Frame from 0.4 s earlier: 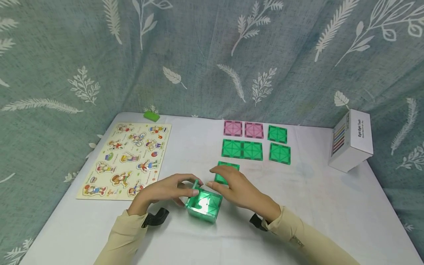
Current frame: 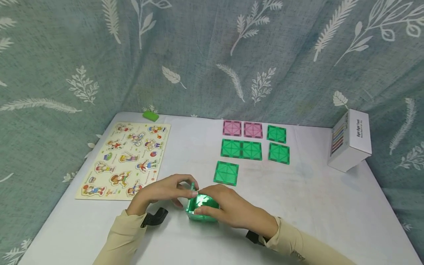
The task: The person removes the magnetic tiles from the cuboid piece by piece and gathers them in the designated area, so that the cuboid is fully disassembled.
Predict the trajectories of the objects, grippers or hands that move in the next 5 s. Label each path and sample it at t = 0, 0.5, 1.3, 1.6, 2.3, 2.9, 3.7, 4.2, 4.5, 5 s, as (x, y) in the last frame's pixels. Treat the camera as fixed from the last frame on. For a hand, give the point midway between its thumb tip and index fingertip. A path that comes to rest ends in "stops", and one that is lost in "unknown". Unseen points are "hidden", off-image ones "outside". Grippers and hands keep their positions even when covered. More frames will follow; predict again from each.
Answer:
green square magnetic tile: (201, 216) (201, 215) (201, 217) (202, 218) (201, 224) (202, 233) (234, 194) (257, 173) stops
right hand: (188, 203) (189, 219) (189, 221) (190, 221) (190, 226) (193, 236) (218, 196) (243, 174) (244, 168) (242, 174)

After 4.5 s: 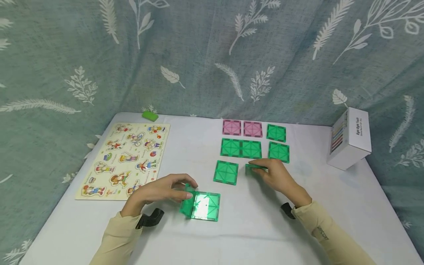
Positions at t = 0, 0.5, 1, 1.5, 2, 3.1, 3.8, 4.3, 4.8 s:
green square magnetic tile: (187, 201) (186, 201) (182, 202) (183, 203) (185, 203) (202, 206) (212, 207) (216, 209) (217, 210)
green square magnetic tile: (206, 206) (206, 206) (206, 206) (206, 206) (207, 206) (224, 208) (260, 193) (286, 178) (286, 176)
left hand: (186, 191) (183, 191) (182, 194) (181, 204) (180, 204) (198, 207) (208, 208) (213, 210) (214, 210)
right hand: (243, 167) (242, 173) (241, 176) (240, 176) (208, 202) (213, 210) (248, 193) (274, 179) (273, 177)

